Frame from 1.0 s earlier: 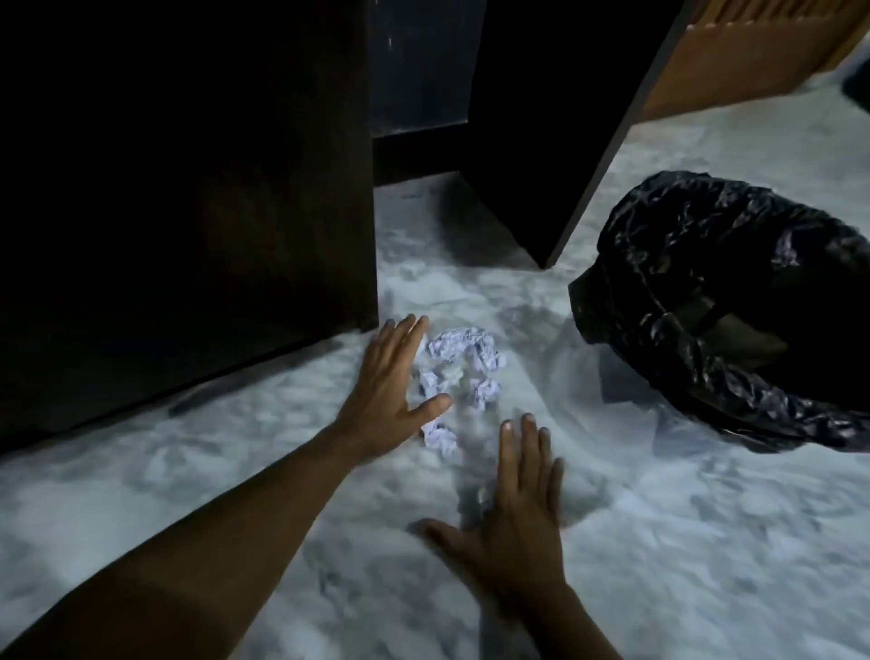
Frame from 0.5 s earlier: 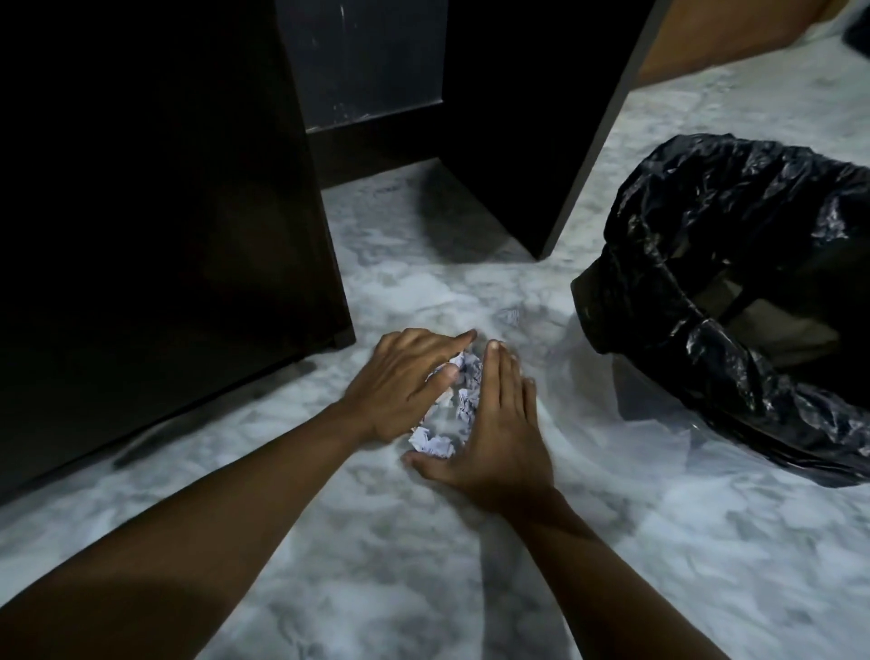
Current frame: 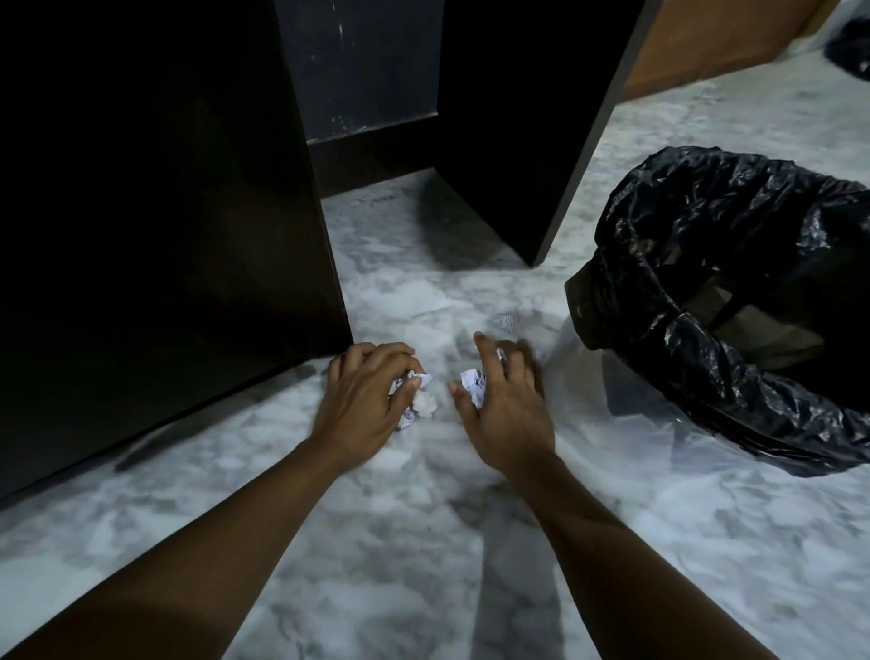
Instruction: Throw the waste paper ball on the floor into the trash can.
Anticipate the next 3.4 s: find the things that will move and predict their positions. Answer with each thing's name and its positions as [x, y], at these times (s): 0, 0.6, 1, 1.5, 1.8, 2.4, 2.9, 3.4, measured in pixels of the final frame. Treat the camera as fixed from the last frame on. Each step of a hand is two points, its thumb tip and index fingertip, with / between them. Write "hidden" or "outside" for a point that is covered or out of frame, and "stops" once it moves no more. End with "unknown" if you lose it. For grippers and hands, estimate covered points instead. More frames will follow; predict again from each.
bunch of crumpled white paper balls: [409, 397] [411, 404] [398, 454] [384, 431] [828, 27] [829, 365] hidden hidden
bunch of crumpled white paper balls: [476, 384] [467, 357] [472, 454] [560, 433] outside outside hidden hidden
left hand: [418, 375]/[420, 374] [436, 410]/[420, 393] [410, 459]/[401, 456] [423, 434]/[393, 430] outside/[809, 55] outside [595, 293]/[559, 264] [404, 582]/[383, 506]
right hand: [456, 380]/[483, 332] [455, 354]/[469, 337] [467, 452]/[461, 435] [521, 408]/[517, 417] outside outside [820, 290]/[796, 342] [485, 536]/[468, 521]

